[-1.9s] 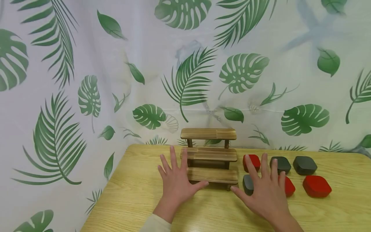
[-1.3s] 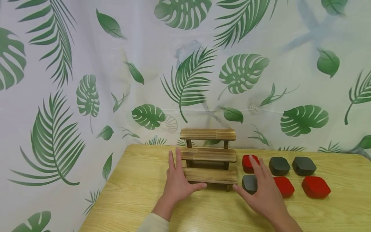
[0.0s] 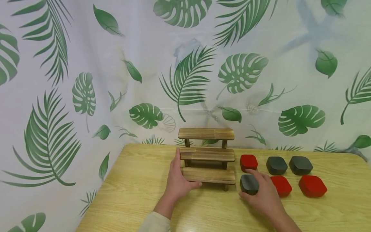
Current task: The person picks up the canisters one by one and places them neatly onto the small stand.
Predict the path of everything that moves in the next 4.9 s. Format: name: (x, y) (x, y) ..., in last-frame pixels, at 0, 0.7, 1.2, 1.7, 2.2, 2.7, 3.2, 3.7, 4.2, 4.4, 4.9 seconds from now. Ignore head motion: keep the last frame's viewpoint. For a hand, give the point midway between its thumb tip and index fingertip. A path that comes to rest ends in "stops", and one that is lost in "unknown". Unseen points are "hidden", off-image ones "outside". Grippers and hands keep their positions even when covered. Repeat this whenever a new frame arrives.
dark gray canister: (249, 184) (249, 184) (249, 184) (250, 183) (251, 179) (252, 174) (249, 169) (248, 167) (245, 164) (242, 161) (236, 157)
right hand: (243, 176) (245, 178) (245, 177) (245, 176) (247, 173) (247, 168) (244, 162) (244, 161) (242, 157) (239, 155) (233, 151)

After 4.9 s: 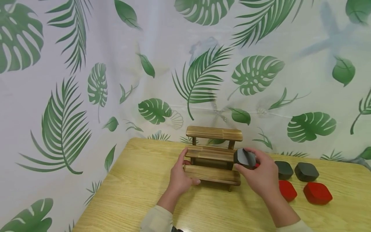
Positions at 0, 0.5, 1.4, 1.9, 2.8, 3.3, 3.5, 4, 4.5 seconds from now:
dark gray canister: (245, 159) (241, 154) (229, 147) (223, 142) (215, 134) (212, 132) (211, 132) (206, 129) (203, 127)
right hand: (241, 152) (237, 149) (226, 143) (220, 138) (214, 130) (211, 129) (209, 129) (205, 126) (202, 125)

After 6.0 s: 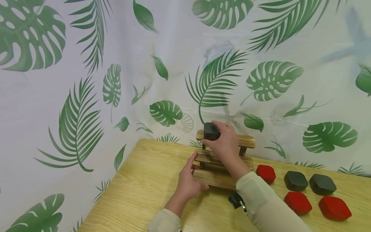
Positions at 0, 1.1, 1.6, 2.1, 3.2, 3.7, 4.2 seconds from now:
right hand: (212, 130) (226, 131) (231, 133) (237, 134) (248, 137) (252, 141) (254, 144)

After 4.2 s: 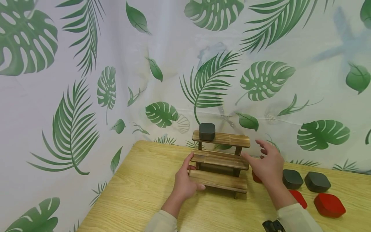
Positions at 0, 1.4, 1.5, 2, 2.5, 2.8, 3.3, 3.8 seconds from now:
right hand: (249, 143) (255, 151) (256, 152) (257, 157) (257, 161) (257, 162) stops

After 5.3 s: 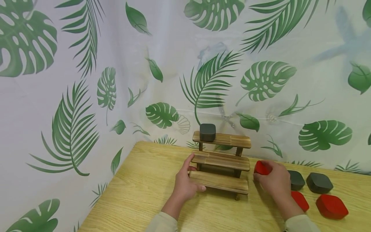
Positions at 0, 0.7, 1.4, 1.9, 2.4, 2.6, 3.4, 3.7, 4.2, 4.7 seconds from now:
red canister: (263, 169) (263, 165) (263, 160) (262, 157) (262, 155) (263, 154) (262, 150) (261, 149) (258, 144) (252, 141)
right hand: (258, 163) (257, 159) (258, 154) (259, 151) (258, 149) (259, 148) (259, 145) (257, 142) (254, 139) (249, 135)

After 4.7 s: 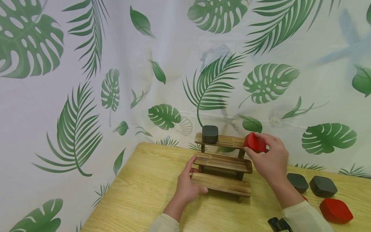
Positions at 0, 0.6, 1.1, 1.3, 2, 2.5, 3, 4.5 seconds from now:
red canister: (255, 143) (249, 140) (244, 139) (243, 138) stops
right hand: (251, 138) (245, 136) (240, 135) (239, 135) (238, 133) (238, 133) (242, 136) (254, 146)

